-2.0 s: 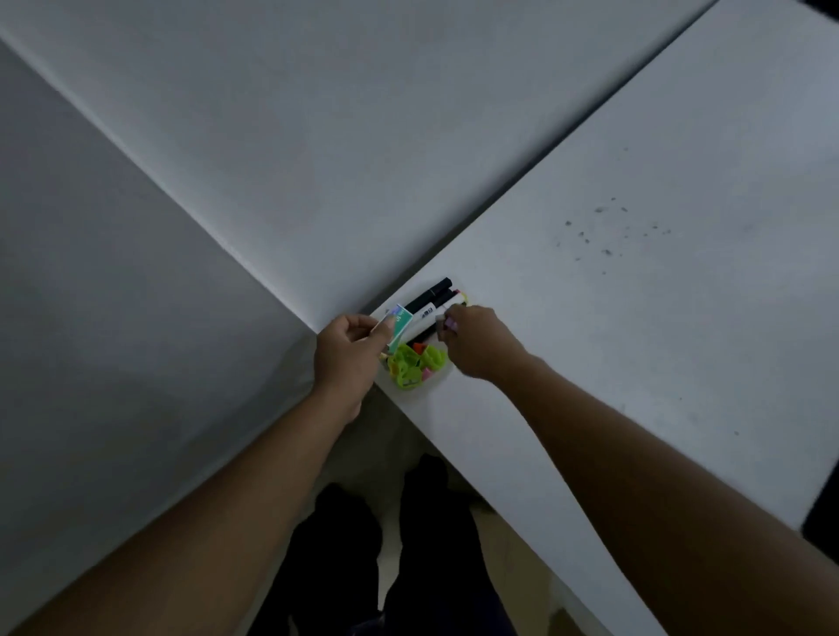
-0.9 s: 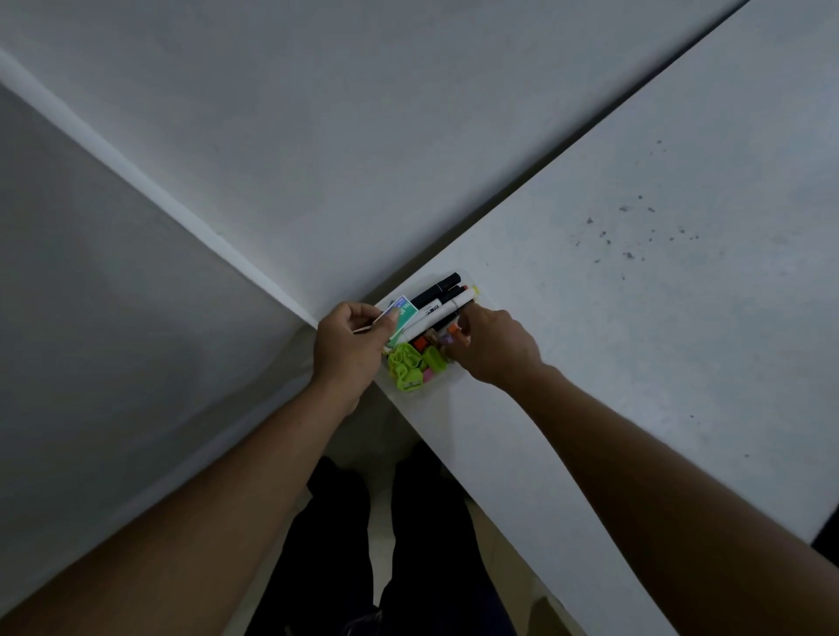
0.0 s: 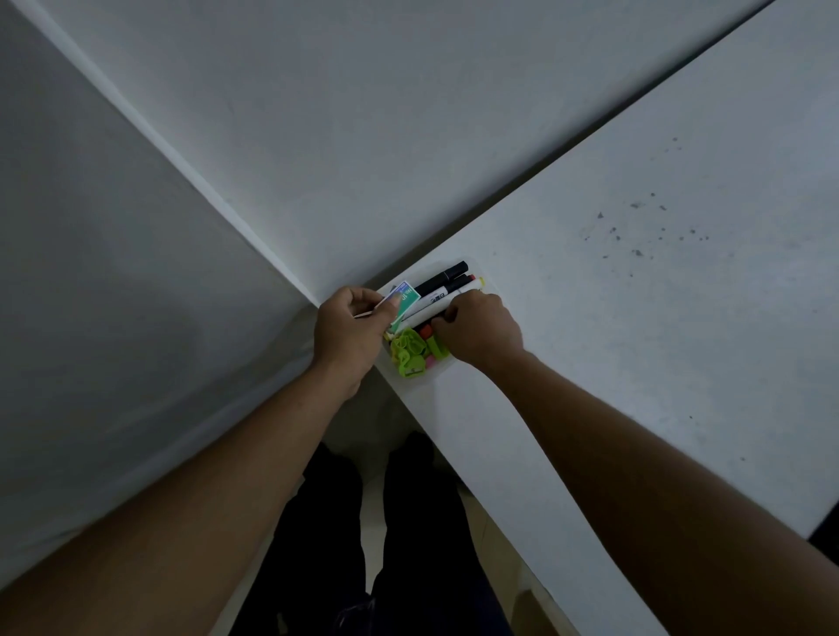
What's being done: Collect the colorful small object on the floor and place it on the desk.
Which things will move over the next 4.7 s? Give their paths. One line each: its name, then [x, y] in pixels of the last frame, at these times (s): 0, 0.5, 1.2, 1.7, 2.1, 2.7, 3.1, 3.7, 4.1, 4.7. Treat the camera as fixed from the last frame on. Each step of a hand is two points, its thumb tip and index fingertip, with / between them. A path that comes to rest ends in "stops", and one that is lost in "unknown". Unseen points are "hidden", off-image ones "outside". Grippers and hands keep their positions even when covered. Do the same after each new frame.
small teal and blue box: [401, 300] [403, 300] [400, 306] [399, 309] [394, 306] [469, 290] [482, 314] [474, 325] [473, 330] [475, 314]
left hand: [399, 293]/[382, 301] [400, 295]/[386, 301] [396, 302]/[383, 307] [395, 305]/[381, 310] [390, 299]/[377, 306] [468, 277]/[456, 279] [464, 290]/[452, 285] [449, 374]/[420, 286] stops
right hand: [435, 315]/[449, 318] [431, 317]/[446, 309] [466, 306]/[468, 309] [467, 325]/[463, 313] [449, 326]/[461, 319] [490, 276]/[486, 266] [489, 308]/[490, 298] [485, 312]/[485, 296] [477, 326]/[480, 290] [489, 313]/[477, 291]

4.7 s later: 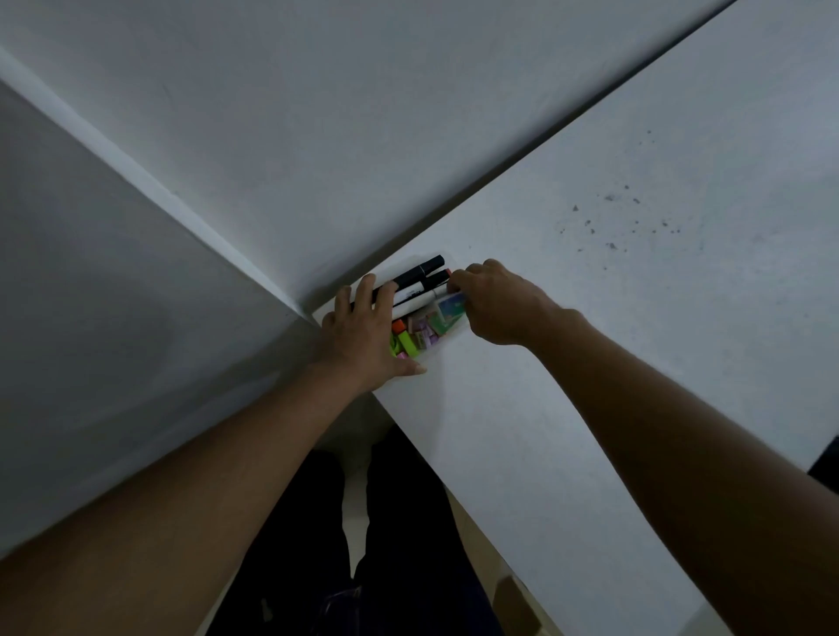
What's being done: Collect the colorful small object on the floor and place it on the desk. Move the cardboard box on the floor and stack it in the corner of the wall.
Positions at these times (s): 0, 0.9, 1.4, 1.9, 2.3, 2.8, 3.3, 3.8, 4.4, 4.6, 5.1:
plain cardboard box with barcodes: hidden hidden [461, 552] [461, 552] [461, 552] [461, 552] [461, 552] [457, 559] [421, 601] [380, 627] outside
left hand: [425, 367]/[393, 282] [426, 367]/[392, 285] [411, 339]/[393, 296] [471, 525]/[467, 504] outside outside outside/[444, 634] [421, 584]/[408, 574] [391, 612]/[376, 599] outside/[338, 634] outside
right hand: [463, 308]/[451, 285] [433, 323]/[452, 294] [474, 319]/[486, 305] [536, 522]/[543, 507] outside outside outside [475, 602]/[491, 598] [450, 625]/[465, 611] outside/[433, 615] outside

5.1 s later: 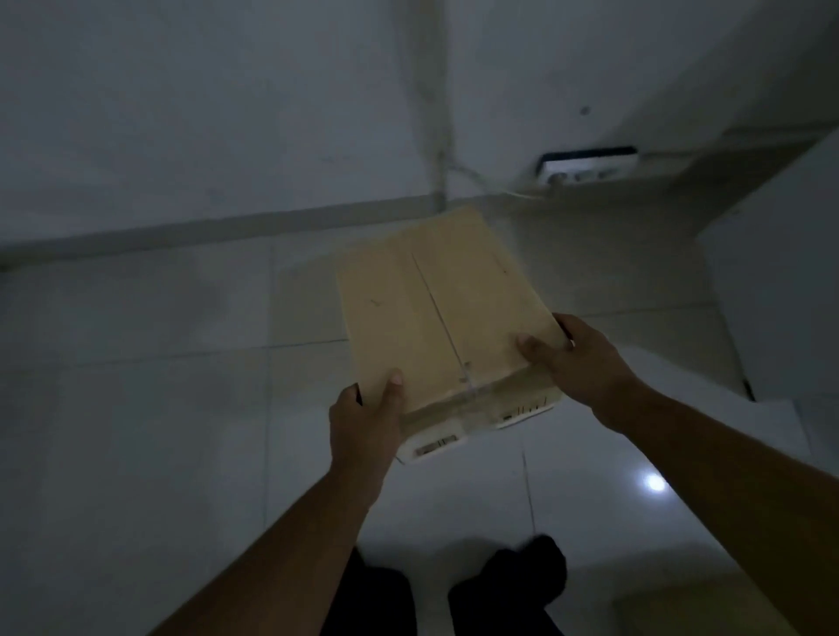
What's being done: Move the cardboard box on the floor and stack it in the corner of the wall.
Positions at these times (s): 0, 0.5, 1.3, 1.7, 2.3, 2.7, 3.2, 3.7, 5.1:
plain cardboard box with barcodes: [448, 328] [163, 335] outside outside outside [20, 293] [26, 290] [21, 284] [21, 284]
left hand: [394, 370]/[380, 381] [53, 405]/[83, 420] outside outside outside outside outside outside [332, 591]/[347, 555]
right hand: [518, 330]/[533, 317] [171, 311]/[217, 290] outside outside outside [1, 258]/[31, 240] [14, 271]/[42, 256] outside [381, 635]/[430, 619]

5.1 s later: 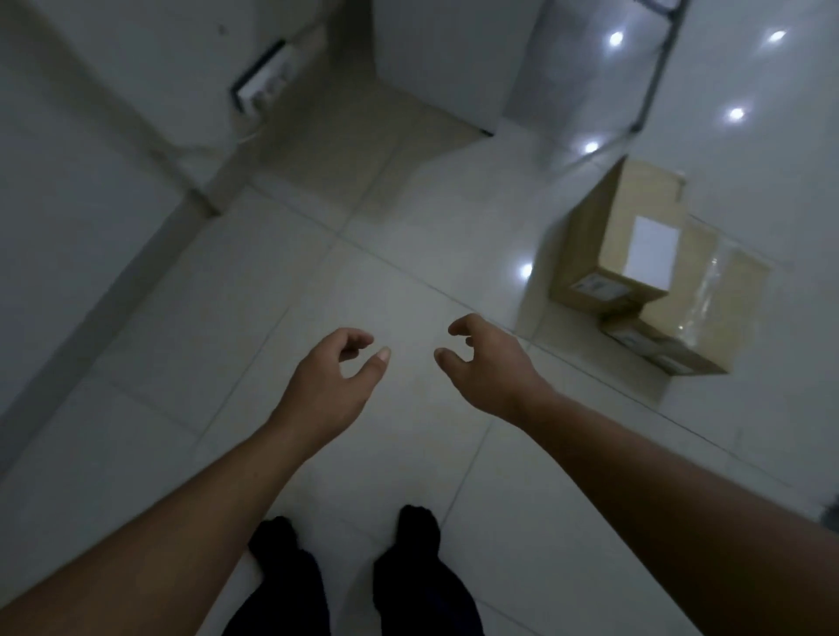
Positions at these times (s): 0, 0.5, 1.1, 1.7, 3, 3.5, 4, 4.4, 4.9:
PICO cardboard box with white label: [623, 239] [623, 239] [623, 239] [625, 228] [271, 319] outside outside outside outside
left hand: [387, 349]/[376, 340] [605, 241]/[588, 238] [622, 199]/[613, 208] [619, 235]/[623, 250] [195, 395]/[198, 423] outside outside outside outside
right hand: [435, 346]/[450, 323] [639, 279]/[643, 276] [673, 196]/[680, 193] [642, 187]/[660, 161] [334, 227]/[352, 246] [23, 378]/[47, 377] outside outside outside

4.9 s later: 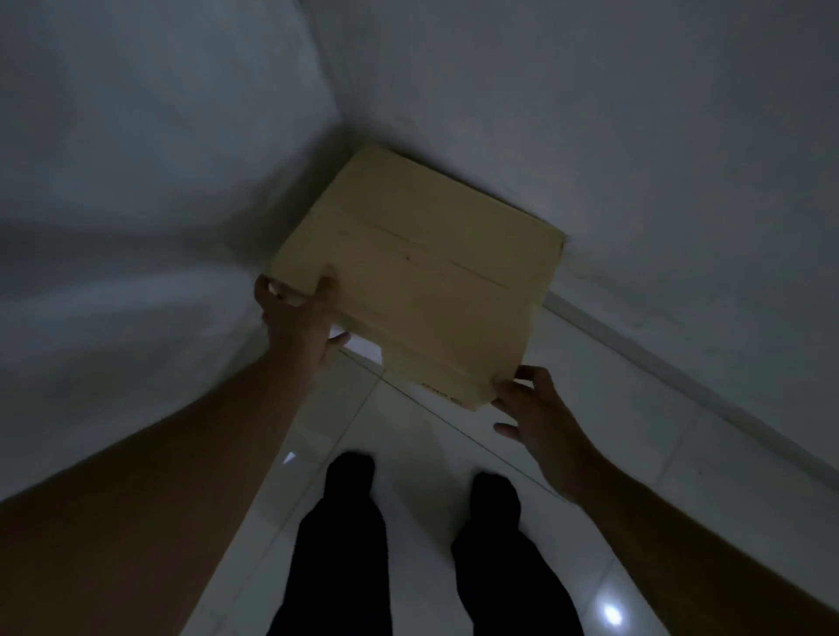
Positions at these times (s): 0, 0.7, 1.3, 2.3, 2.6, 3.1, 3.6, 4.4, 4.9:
PICO cardboard box with white label: [417, 273] [334, 208] [592, 515] stops
left hand: [335, 270]/[277, 271] [342, 305]/[317, 289] [572, 502]/[551, 423] outside outside outside outside outside outside
right hand: [493, 375]/[498, 372] [430, 321]/[451, 332] [632, 520]/[655, 503] outside outside outside outside outside outside

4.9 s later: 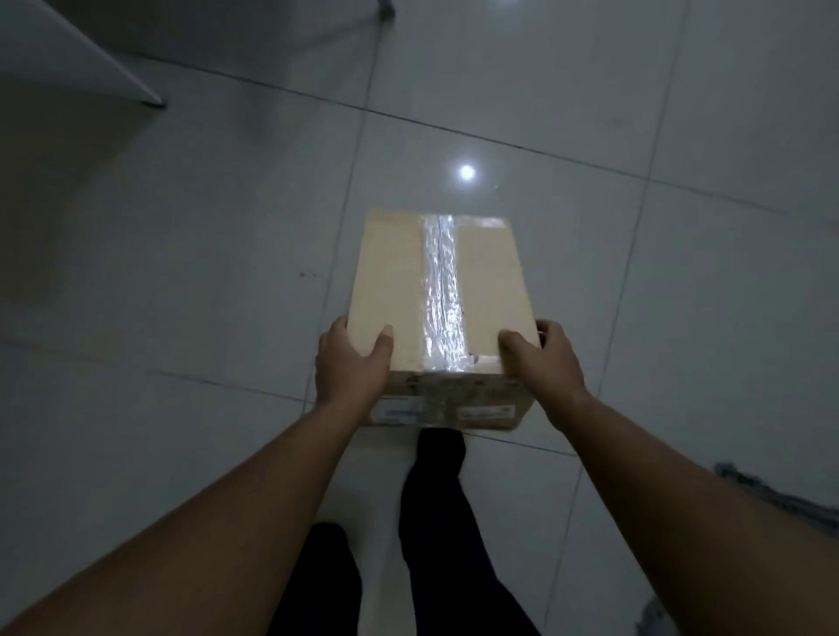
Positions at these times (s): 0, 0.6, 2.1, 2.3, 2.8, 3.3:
cardboard box with clear tape strip: [443, 315] [33, 459] outside outside outside outside
left hand: [389, 324]/[359, 318] outside outside outside outside outside
right hand: [503, 331]/[525, 324] outside/[20, 405] outside outside outside outside

